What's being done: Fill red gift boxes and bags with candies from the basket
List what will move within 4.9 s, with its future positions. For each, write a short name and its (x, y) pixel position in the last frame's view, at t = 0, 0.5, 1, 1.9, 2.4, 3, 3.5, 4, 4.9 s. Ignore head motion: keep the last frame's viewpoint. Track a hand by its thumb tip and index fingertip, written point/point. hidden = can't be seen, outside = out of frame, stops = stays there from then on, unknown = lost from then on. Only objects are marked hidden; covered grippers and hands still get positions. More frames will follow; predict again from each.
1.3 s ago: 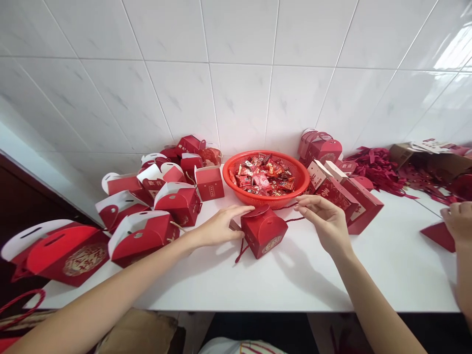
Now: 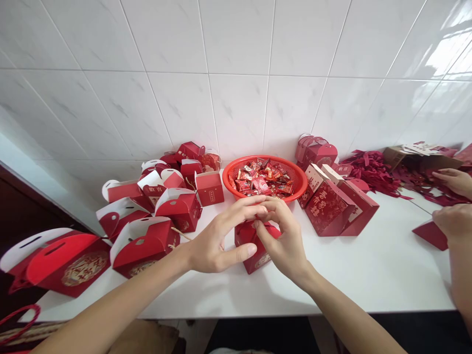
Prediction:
small red gift box with red cord handles: (256, 245) (350, 225) (438, 207) (379, 205) stops
red gift box with tan rope handles: (144, 248) (144, 248) (144, 248) (144, 248) (144, 248) (144, 248) (171, 253) (202, 258) (268, 240)
left hand: (256, 246)/(273, 212) (253, 220)/(245, 239) (260, 238)/(254, 250) (259, 244)/(252, 250) (239, 219)/(240, 223) (127, 198)/(124, 197) unknown

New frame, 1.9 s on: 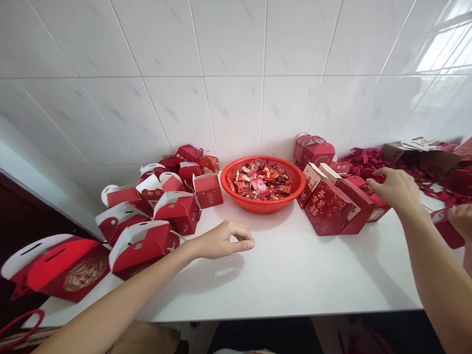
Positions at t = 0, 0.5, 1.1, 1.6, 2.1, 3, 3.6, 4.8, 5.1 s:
red gift box with tan rope handles: (142, 249) (142, 249) (142, 249) (168, 254) (196, 260) (266, 241) (271, 246) (265, 235) (264, 230)
left hand: (256, 246)/(250, 252) (236, 221)/(237, 226) (124, 204)/(122, 203) unknown
right hand: (363, 176)/(370, 177) (282, 220)/(275, 221) (270, 242)/(265, 248) (270, 242)/(266, 247) (268, 243)/(263, 241) (274, 232)/(266, 218) (280, 223)/(289, 234) (289, 249)/(278, 205) (299, 230)/(288, 204)

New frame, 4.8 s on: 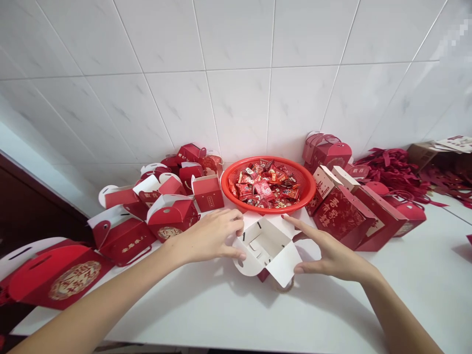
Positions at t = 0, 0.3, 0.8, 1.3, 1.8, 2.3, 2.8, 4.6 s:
bunch of red and pink candy packets: hidden hidden hidden hidden hidden hidden (287, 175) (305, 165)
left hand: (249, 257)/(237, 241) (251, 243)/(241, 238) (258, 209)/(263, 195) (277, 198)/(265, 200) (277, 181)/(270, 186) (266, 193)/(268, 185) unknown
right hand: (295, 270)/(284, 215) (309, 251)/(295, 215) (304, 221)/(297, 219) (301, 221)/(297, 221) (282, 189)/(282, 186) (281, 169)/(290, 174) (280, 169)/(285, 174) (308, 162)/(311, 169)

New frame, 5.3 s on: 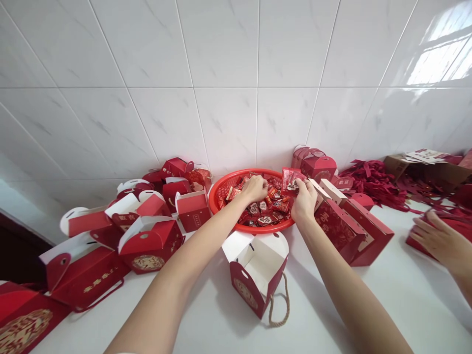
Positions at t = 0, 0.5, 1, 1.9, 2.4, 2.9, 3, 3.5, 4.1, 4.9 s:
red gift box with tan rope handles: (257, 272) (257, 272) (257, 272) (257, 272) (257, 272) (260, 281) (260, 280) (261, 277) (261, 282) (264, 287)
bunch of red and pink candy packets: (293, 181) (291, 180) (290, 181) (289, 180) (292, 172) (260, 250) (259, 241) (257, 290) stops
red and gold wrapped candy: hidden hidden hidden (259, 188) (257, 233) (260, 282) hidden hidden hidden hidden
left hand: (262, 190)/(267, 194) (272, 217)/(278, 213) (269, 217)/(269, 215) (260, 189)/(263, 194) (247, 214)/(251, 224) (233, 287)/(237, 284) (235, 288)/(237, 283) (235, 271)/(235, 278) (234, 302)/(243, 283) (241, 321)/(257, 299)
right hand: (296, 178)/(298, 182) (295, 179)/(297, 183) (294, 179)/(297, 182) (293, 178)/(295, 182) (299, 166)/(302, 170) (260, 238)/(271, 248) (258, 242)/(268, 254) (267, 240)/(270, 241) (295, 258)/(290, 245) (283, 271)/(268, 257)

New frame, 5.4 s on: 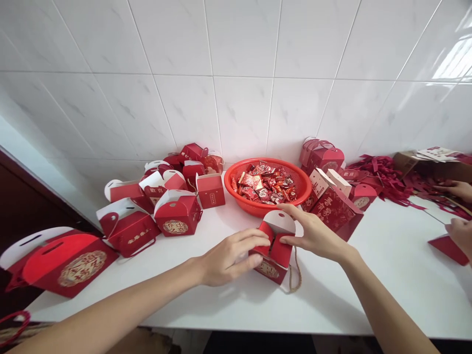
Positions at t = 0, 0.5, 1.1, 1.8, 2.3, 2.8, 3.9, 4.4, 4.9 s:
red gift box with tan rope handles: (271, 251) (268, 256) (261, 250) (267, 248) (278, 251) hidden (375, 210) (377, 211) (379, 212)
red gift box with gold emblem and dark red cord: (178, 213) (178, 213) (178, 213) (178, 213) (178, 213) (178, 213) (178, 213) (171, 224) (228, 243)
left hand: (261, 261)/(273, 247) (263, 253)/(270, 232) (255, 247)/(260, 229) (253, 245)/(265, 222) (253, 257)/(266, 226) (255, 247)/(261, 244) (212, 198)/(219, 195) (170, 208)/(173, 212) (228, 223)/(234, 219)
right hand: (279, 239)/(273, 212) (286, 238)/(278, 234) (294, 242)/(282, 226) (265, 227)/(270, 226) (296, 223)/(294, 232) unknown

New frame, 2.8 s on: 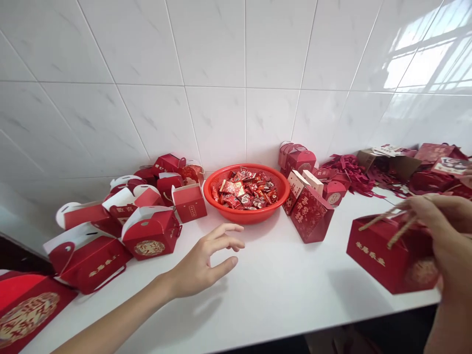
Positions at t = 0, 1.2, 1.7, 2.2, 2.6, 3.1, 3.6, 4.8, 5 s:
red gift box with gold emblem and dark red cord: (151, 234) (151, 234) (143, 245) (207, 256) (235, 268) (248, 260) (249, 256) (241, 257) (235, 256)
left hand: (236, 258)/(243, 253) (188, 213)/(196, 208) (142, 228)/(147, 232) (208, 236)/(215, 231) (224, 263)/(238, 232) (234, 264)/(234, 230) (236, 261)/(238, 229) (227, 232)/(231, 222) (229, 201)/(231, 205)

